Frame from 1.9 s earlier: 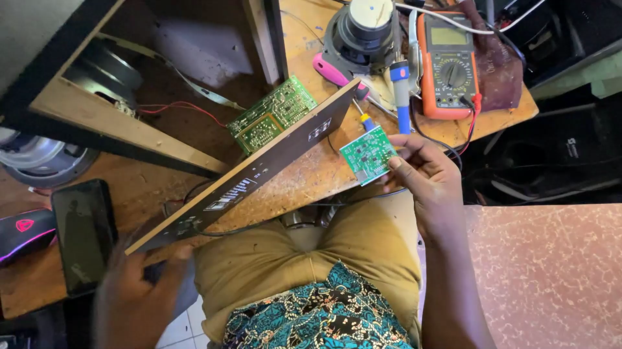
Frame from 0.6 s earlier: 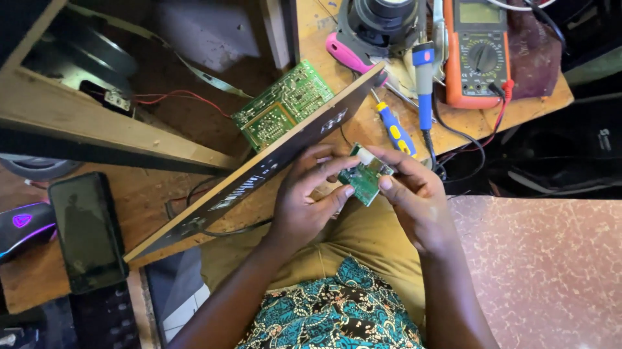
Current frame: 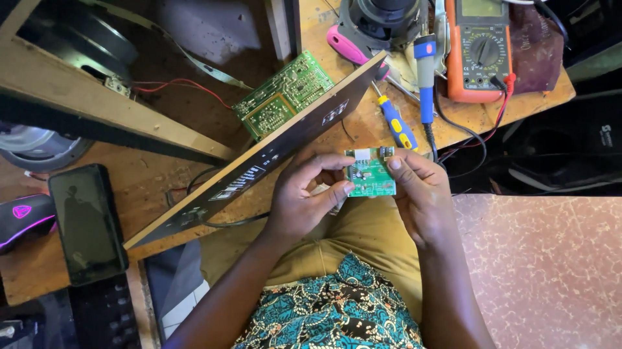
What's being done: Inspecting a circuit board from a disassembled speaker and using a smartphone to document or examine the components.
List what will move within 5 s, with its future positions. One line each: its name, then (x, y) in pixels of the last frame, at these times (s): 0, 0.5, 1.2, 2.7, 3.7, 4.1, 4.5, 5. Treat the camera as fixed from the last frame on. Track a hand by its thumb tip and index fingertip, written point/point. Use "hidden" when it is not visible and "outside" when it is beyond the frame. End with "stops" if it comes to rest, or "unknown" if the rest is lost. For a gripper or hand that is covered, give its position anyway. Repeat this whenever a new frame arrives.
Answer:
small green circuit board: (370, 173) (371, 172) (379, 179) (407, 187) (357, 178) (349, 152) (341, 145) (341, 145)
open black wooden speaker cabinet: (136, 53) (136, 53) (136, 53) (136, 53) (136, 53) (136, 53) (136, 53) outside
left hand: (351, 183)/(353, 159) (350, 183)/(352, 159) (352, 210)/(356, 161) (367, 214)/(373, 168) (331, 216)/(321, 163) (159, 281)/(166, 241) (163, 174)/(103, 103) (206, 139)/(105, 70)
right hand: (390, 157)/(372, 154) (396, 161)/(378, 158) (365, 213)/(392, 143) (384, 219)/(409, 156) (347, 203)/(359, 149) (343, 177)/(353, 126) (356, 141)/(379, 77) (325, 119)/(356, 77)

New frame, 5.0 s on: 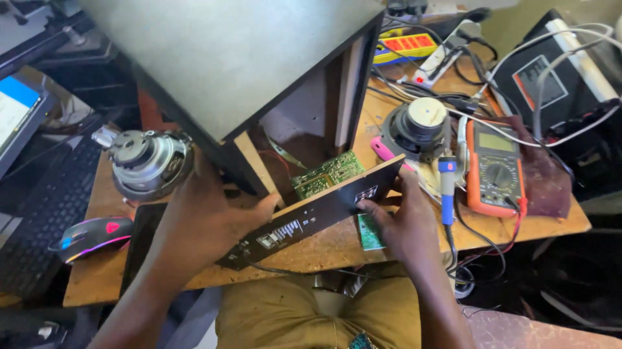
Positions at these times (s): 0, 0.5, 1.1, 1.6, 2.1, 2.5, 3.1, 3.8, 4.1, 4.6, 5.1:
small green circuit board: (370, 232) (370, 232) (370, 232) (362, 213) (357, 222) (375, 215) (397, 207) (366, 214) (349, 215) stops
smartphone in a dark case: (141, 242) (141, 242) (141, 242) (141, 242) (141, 242) (141, 242) (141, 242) (141, 242) (155, 238) (152, 258) (335, 248)
black speaker back panel with attached amplifier board: (313, 215) (317, 171) (310, 167) stops
open black wooden speaker cabinet: (264, 97) (270, 66) (282, 127) stops
left hand: (276, 200)/(228, 147) (282, 142)/(241, 124) (299, 237)/(308, 236) (351, 230)/(350, 201) (346, 228)/(351, 197) (362, 224)/(366, 195) (383, 234)/(378, 191) (218, 239)/(215, 239) (182, 245)/(143, 221) (154, 258)/(137, 225) (351, 257)/(318, 199)
right hand: (359, 203)/(388, 177) (363, 167)/(397, 140) (372, 223)/(389, 196) (352, 237)/(381, 201) (369, 227)/(382, 202) (396, 217)/(391, 208) (402, 224)/(419, 190) (374, 226)/(379, 202) (357, 231)/(365, 205) (382, 226)/(375, 215) (355, 303)/(347, 257)

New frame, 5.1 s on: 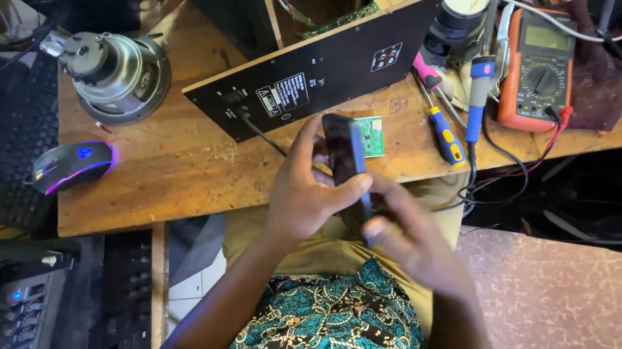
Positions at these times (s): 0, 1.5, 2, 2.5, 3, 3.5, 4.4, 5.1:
small green circuit board: (368, 137) (368, 137) (368, 137) (368, 137) (368, 136) (362, 115) (367, 120) (368, 122)
smartphone in a dark case: (348, 170) (353, 168) (357, 170) (407, 177) (430, 166) (409, 160) stops
left hand: (365, 179)/(326, 115) (325, 151)/(339, 134) (332, 158)/(342, 138) (364, 172)/(367, 132) (363, 157)/(364, 128) (346, 134)/(351, 96) (348, 136)/(357, 99) (349, 139)/(356, 102)
right hand: (370, 227)/(359, 179) (386, 185)/(365, 171) (396, 194)/(371, 175) (390, 219)/(416, 156) (418, 202)/(412, 134) (396, 205)/(398, 133) (392, 207)/(393, 144) (396, 208)/(393, 153)

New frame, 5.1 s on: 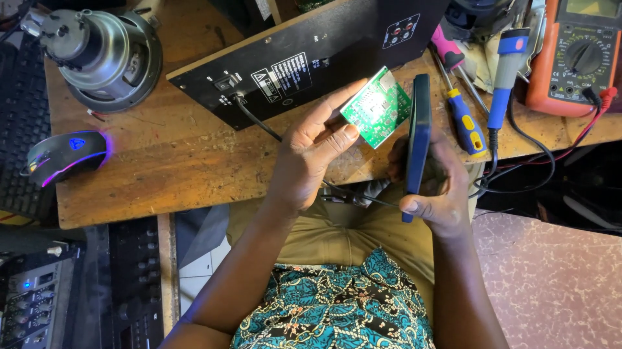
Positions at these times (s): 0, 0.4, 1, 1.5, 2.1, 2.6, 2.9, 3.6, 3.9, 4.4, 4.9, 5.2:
small green circuit board: (377, 108) (376, 107) (375, 110) (375, 112) (374, 116) (372, 121) (362, 138) (355, 154) (355, 154) stops
smartphone in a dark case: (417, 148) (425, 146) (432, 144) (431, 144) (430, 144) (429, 144) (424, 150) (399, 156) (399, 156) (402, 155) stops
left hand: (355, 127)/(363, 84) (351, 126)/(360, 85) (351, 128)/(358, 88) (350, 131)/(356, 92) (348, 132)/(357, 96) (345, 130)/(356, 99) (338, 122)/(358, 99) (342, 122)/(369, 115) (344, 122)/(370, 115) (345, 124)/(373, 121) stops
right hand: (406, 205)/(405, 142) (411, 203)/(404, 145) (420, 205)/(417, 111) (418, 202)/(414, 117) (419, 204)/(417, 109) (417, 203)/(416, 110) (409, 210)/(410, 119) (401, 221)/(406, 126) (402, 222)/(405, 126) (403, 221)/(405, 123) stops

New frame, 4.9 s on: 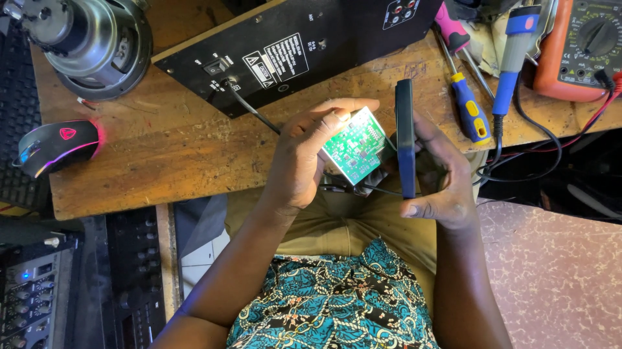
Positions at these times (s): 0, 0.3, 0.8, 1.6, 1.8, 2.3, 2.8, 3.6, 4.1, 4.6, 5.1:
small green circuit board: (354, 146) (358, 145) (360, 144) (363, 122) (371, 130) (383, 148) (377, 144) (363, 133) (363, 138) stops
smartphone in a dark case: (405, 142) (406, 142) (405, 141) (404, 169) (412, 181) (431, 182) (436, 177) (425, 173) stops
left hand: (343, 114)/(374, 110) (345, 114)/(375, 109) (344, 114)/(372, 110) (329, 130)/(340, 96) (338, 142)/(351, 104) (348, 152)/(363, 118) (342, 148)/(357, 114) (329, 137)/(344, 106) stops
right hand: (406, 213)/(409, 112) (407, 213)/(412, 111) (406, 212)/(410, 112) (376, 221)/(420, 137) (381, 233)/(438, 152) (395, 235)/(457, 148) (403, 226)/(461, 145) (393, 225)/(449, 140) stops

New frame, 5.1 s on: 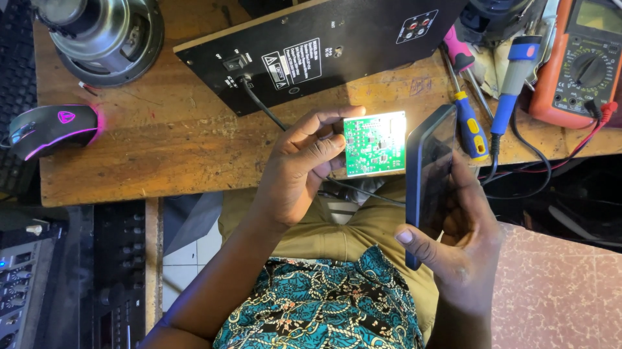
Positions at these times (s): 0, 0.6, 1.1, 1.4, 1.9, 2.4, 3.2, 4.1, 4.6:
small green circuit board: (375, 144) (374, 143) (393, 168) (384, 169) (364, 142) (361, 143) (358, 144) (361, 148) (360, 151)
smartphone in a dark case: (430, 184) (429, 183) (454, 174) (457, 163) (411, 192) (419, 193) (428, 187) (424, 186) (422, 187)
left hand: (340, 140)/(360, 114) (341, 139)/(358, 116) (351, 181)/(360, 169) (350, 199)/(368, 141) (333, 180)/(348, 130) (330, 179)/(341, 130) (324, 177)/(341, 131) (329, 183)/(345, 137) (327, 185)/(346, 138)
right hand: (399, 231)/(455, 156) (399, 230)/(453, 155) (436, 222)/(436, 144) (434, 215)/(445, 131) (392, 241)/(433, 161) (405, 246)/(437, 158) (407, 238)/(449, 152) (408, 236)/(446, 152) (406, 235)/(443, 153)

